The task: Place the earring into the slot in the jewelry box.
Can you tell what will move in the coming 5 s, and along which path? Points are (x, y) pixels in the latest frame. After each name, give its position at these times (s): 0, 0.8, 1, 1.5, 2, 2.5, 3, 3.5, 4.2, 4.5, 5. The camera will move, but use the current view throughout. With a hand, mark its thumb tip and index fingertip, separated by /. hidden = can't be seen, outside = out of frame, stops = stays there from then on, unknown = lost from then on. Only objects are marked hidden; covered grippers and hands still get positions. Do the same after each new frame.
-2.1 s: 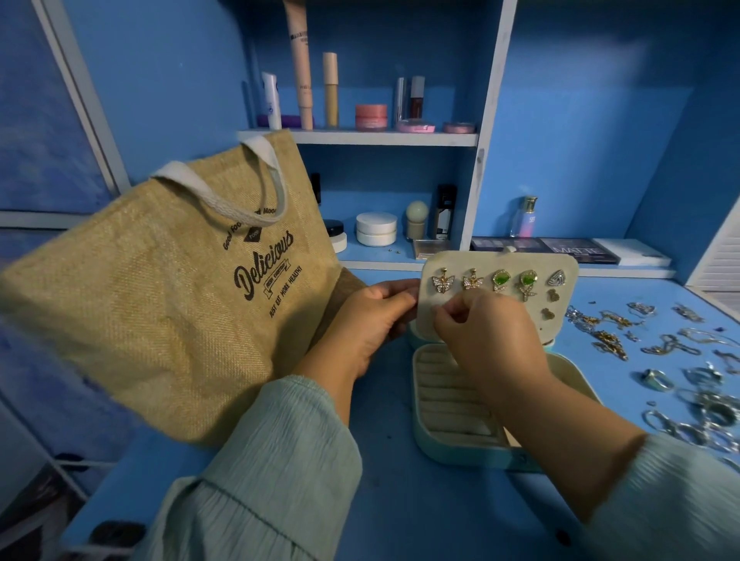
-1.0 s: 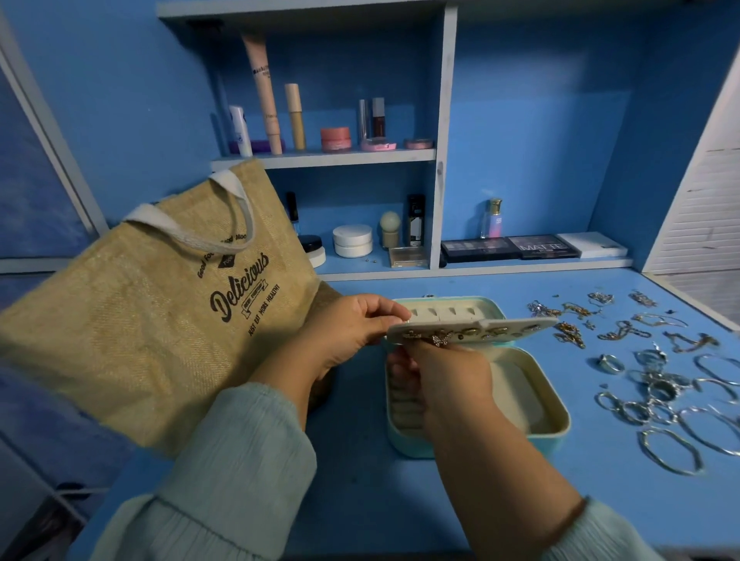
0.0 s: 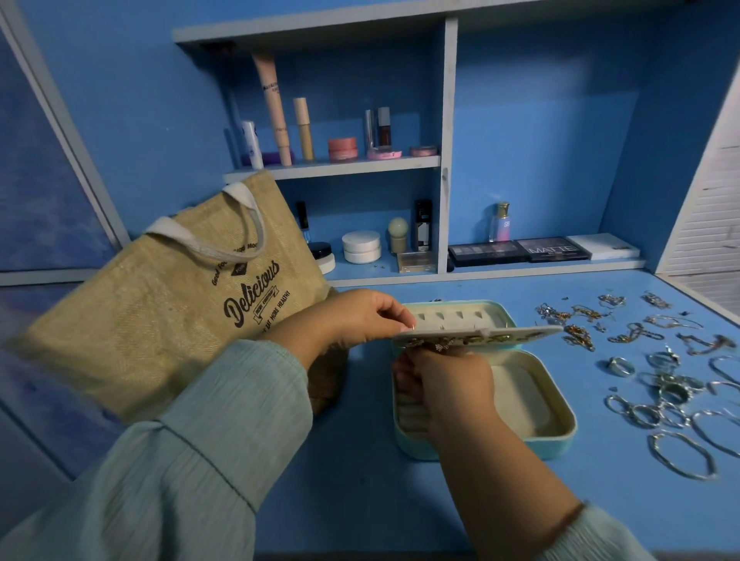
cream earring panel of the jewelry box: (476, 338) (472, 341) (472, 340) (470, 338) (470, 342) (468, 344) (469, 341) (469, 339) (469, 332) (468, 323) (465, 318)
left hand: (406, 325)/(418, 324) (418, 333)/(430, 322) (415, 334)/(427, 323) (408, 336)/(424, 326) (410, 339)/(426, 333) (408, 340)/(414, 338) (415, 330)/(406, 333) (412, 333)/(413, 336) (410, 316)/(408, 323) (386, 304)/(405, 296) (394, 301)/(402, 296)
right hand: (402, 348)/(397, 358) (405, 351)/(397, 358) (405, 351)/(399, 357) (403, 352)/(406, 350) (405, 350)/(407, 352) (404, 351)/(406, 355) (406, 350)/(406, 357) (405, 349)/(404, 356) (414, 351)/(400, 353) (412, 350)/(400, 340) (470, 351)/(463, 348)

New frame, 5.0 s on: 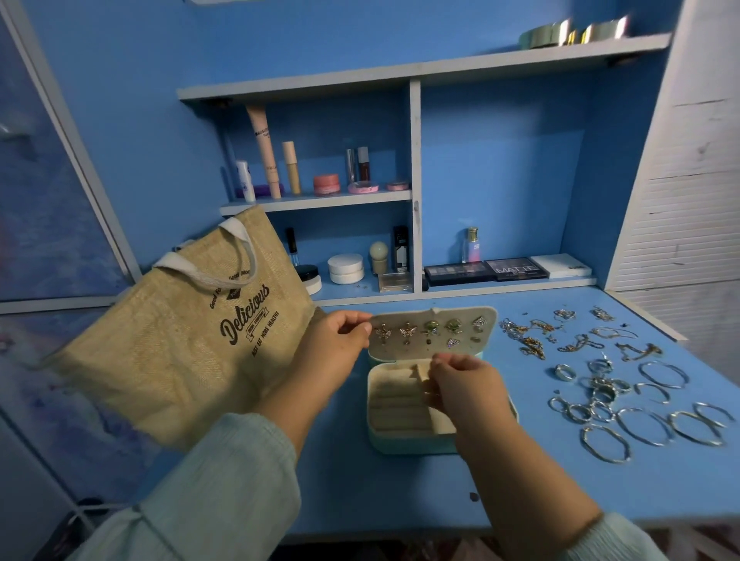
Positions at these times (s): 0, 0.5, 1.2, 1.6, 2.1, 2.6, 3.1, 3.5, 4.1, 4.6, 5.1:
cream earring panel of the jewelry box: (431, 333) (433, 347) (449, 363) (462, 383) (462, 383) (462, 383) (462, 383) (462, 383) (462, 383) (462, 383) (443, 380)
left hand: (367, 319)/(375, 315) (379, 333)/(380, 336) (462, 355)/(457, 362) (543, 330)/(521, 339) (525, 306)/(524, 299) (524, 306)/(523, 309) (521, 303)/(519, 308) (529, 309)/(525, 312) (523, 305)/(514, 319) (475, 336)/(475, 356) (450, 365)/(454, 372)
right hand: (433, 361)/(427, 359) (504, 338)/(493, 328) (516, 364)/(506, 370) (599, 330)/(600, 342) (631, 320)/(618, 312) (636, 318)/(619, 312) (630, 318)/(624, 319) (638, 313)/(631, 309) (597, 311)/(603, 321) (529, 346)/(529, 354) (502, 383)/(499, 394)

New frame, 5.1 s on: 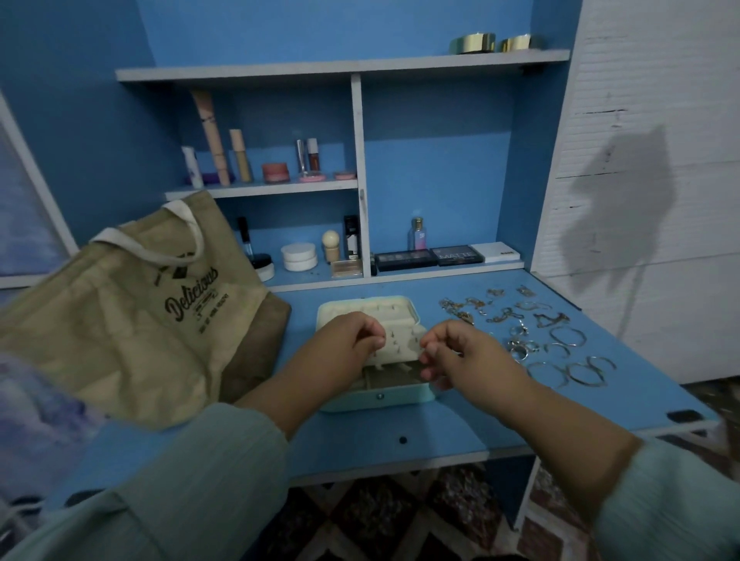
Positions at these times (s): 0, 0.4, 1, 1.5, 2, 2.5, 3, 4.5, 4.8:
cream earring panel of the jewelry box: (382, 347) (377, 336) (376, 302) stops
small stud earring: (423, 344) (407, 345) (382, 302) (356, 306) (341, 310) (329, 324) stops
left hand: (382, 329)/(386, 334) (361, 337)/(363, 340) (333, 269)/(337, 267) (304, 279)/(312, 277) (308, 298)/(316, 298) (306, 301)/(313, 304) (308, 304)/(315, 307) (313, 309)/(319, 312) (315, 309)/(321, 311)
right hand: (427, 341)/(422, 348) (415, 349)/(406, 351) (389, 301)/(379, 299) (360, 311)/(352, 306) (343, 316)/(337, 312) (332, 323)/(326, 322) (334, 318)/(329, 317) (335, 319)/(335, 330) (334, 316)/(333, 323)

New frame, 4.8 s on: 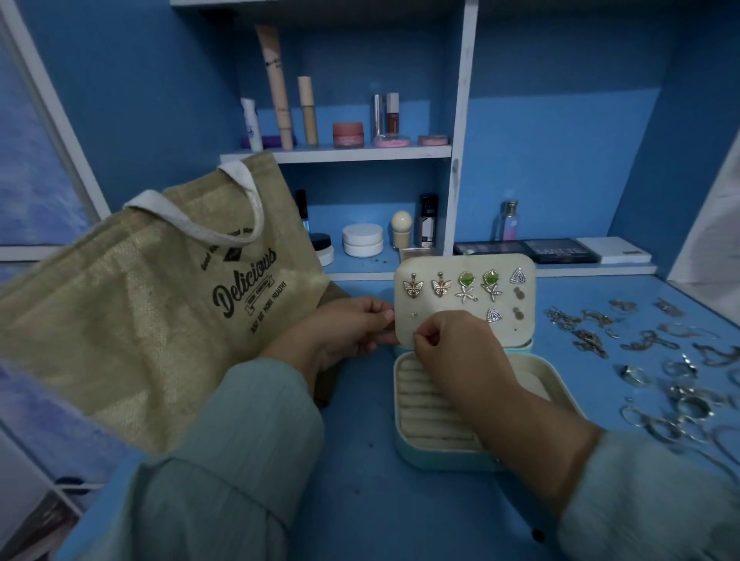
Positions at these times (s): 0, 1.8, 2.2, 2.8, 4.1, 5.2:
cream earring panel of the jewelry box: (465, 302) (475, 315) (478, 321) (479, 326) stops
left hand: (394, 312)/(401, 315) (403, 328)/(412, 323) (400, 332)/(405, 325) (403, 337)/(408, 334) (404, 339)/(419, 332) (408, 340)/(416, 339)

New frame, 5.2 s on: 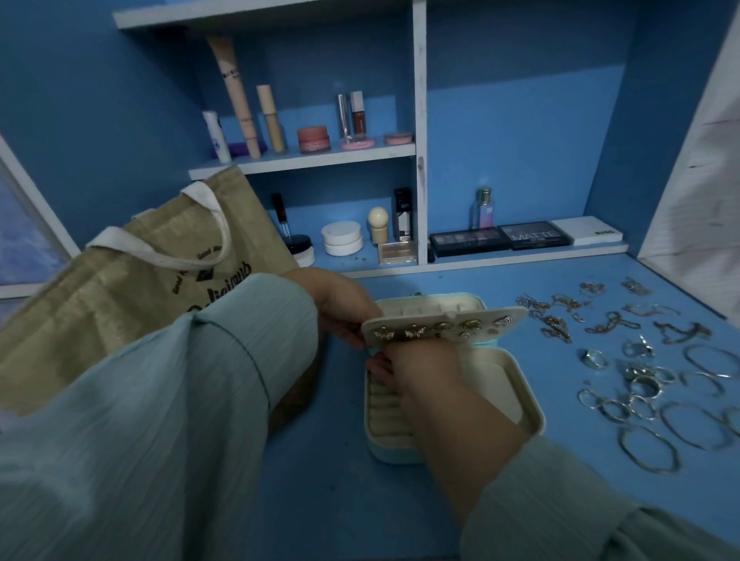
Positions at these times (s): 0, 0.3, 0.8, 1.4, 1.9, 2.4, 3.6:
left hand: (382, 340)/(389, 339) (377, 340)/(387, 338) (391, 324)/(395, 324) (382, 332)/(400, 325) (387, 334)/(404, 330) stops

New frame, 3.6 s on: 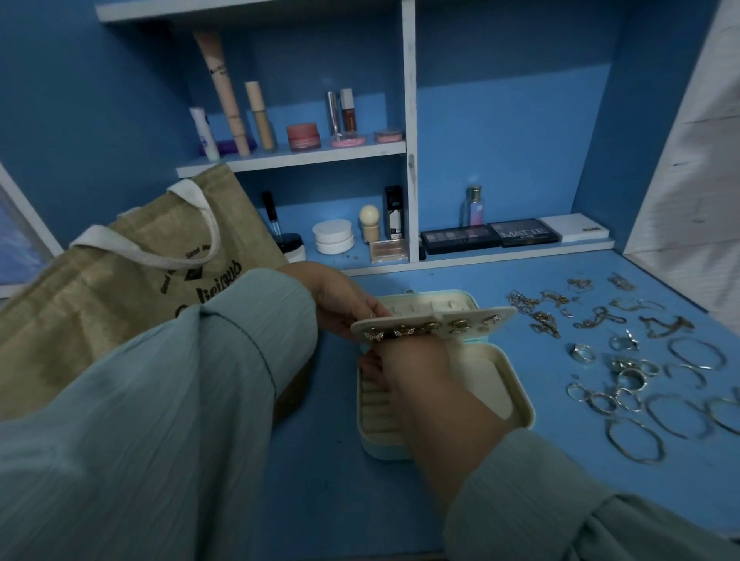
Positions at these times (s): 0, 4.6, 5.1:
left hand: (374, 335)/(393, 332) (358, 327)/(376, 320) (362, 323)/(375, 317)

